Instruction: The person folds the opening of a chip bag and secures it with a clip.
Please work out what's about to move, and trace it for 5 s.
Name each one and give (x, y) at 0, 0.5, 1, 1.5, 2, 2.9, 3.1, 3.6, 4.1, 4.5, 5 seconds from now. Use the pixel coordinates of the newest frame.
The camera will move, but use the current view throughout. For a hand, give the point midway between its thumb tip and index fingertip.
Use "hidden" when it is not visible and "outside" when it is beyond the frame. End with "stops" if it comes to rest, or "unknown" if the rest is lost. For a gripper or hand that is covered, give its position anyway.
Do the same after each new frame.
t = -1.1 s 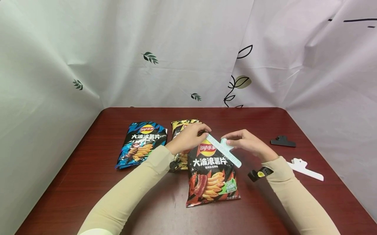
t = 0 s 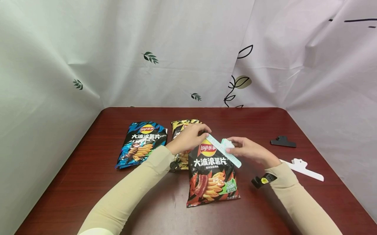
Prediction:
red and black chip bag: (212, 170) (213, 171) (217, 168) (222, 164) (226, 160) (230, 156) (232, 154) (236, 152) (241, 148) (243, 146) (244, 143)
light blue bag clip: (224, 149) (225, 150) (229, 148) (234, 145) (239, 142) (244, 139) (245, 138) (248, 136) (253, 131) (254, 128) (253, 126)
left hand: (208, 135) (209, 135) (209, 134) (210, 132) (207, 125) (208, 130) (213, 133) (218, 136) (224, 132) (225, 130) (225, 127)
right hand: (223, 148) (224, 153) (228, 152) (233, 148) (238, 145) (243, 140) (244, 139) (249, 135) (252, 132) (253, 128) (254, 124)

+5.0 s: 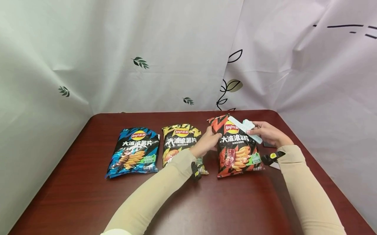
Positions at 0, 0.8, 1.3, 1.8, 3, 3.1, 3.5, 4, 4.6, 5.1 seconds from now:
left hand: (218, 131) (218, 132) (219, 135) (218, 137) (217, 134) (217, 133) (212, 129) (201, 124) (183, 123) (170, 124)
right hand: (246, 127) (244, 129) (243, 130) (244, 131) (245, 129) (245, 128) (247, 120) (245, 113) (230, 113) (218, 119)

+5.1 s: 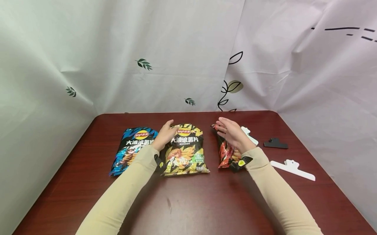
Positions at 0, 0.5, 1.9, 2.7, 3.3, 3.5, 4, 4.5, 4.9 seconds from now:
yellow and black chip bag: (185, 149) (185, 149) (185, 149) (186, 148) (188, 148) (189, 148) (191, 149) (195, 151) (198, 153)
left hand: (173, 123) (164, 125) (164, 131) (165, 129) (166, 128) (167, 128) (169, 128) (173, 130) (175, 132)
right hand: (219, 118) (207, 126) (196, 139) (199, 137) (202, 137) (202, 136) (206, 136) (210, 139) (214, 140)

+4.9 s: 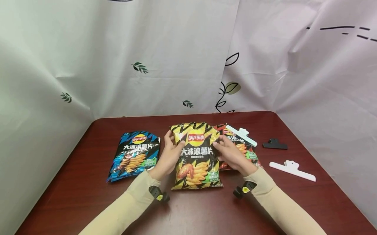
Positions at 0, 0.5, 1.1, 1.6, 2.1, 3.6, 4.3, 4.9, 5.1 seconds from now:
yellow and black chip bag: (196, 156) (197, 157) (197, 157) (196, 157) (196, 158) (194, 162) (193, 163) stops
left hand: (173, 136) (175, 138) (173, 135) (172, 129) (180, 127) (193, 129) (190, 131) stops

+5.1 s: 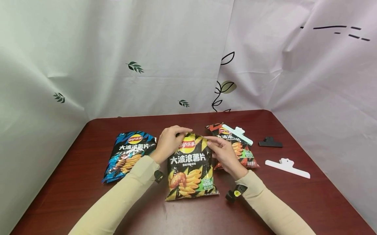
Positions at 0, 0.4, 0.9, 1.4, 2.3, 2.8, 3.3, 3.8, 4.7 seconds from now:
right hand: (203, 141) (203, 142) (204, 145) (205, 146) (202, 144) (202, 145) (204, 145) (222, 136) (252, 127)

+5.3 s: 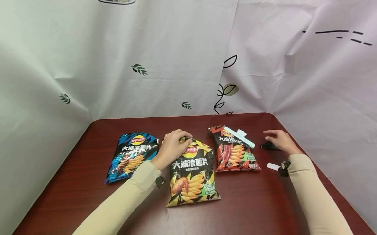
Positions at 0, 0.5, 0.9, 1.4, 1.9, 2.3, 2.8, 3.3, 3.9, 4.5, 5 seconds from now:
black bag clip: (271, 146) (271, 146) (271, 146) (270, 146) (271, 146) (270, 146) (270, 147) (271, 147) (268, 143) (259, 138) (245, 137)
right hand: (265, 136) (267, 140) (268, 142) (268, 143) (268, 144) (268, 143) (270, 144) (270, 140) (266, 136) (256, 132) (244, 131)

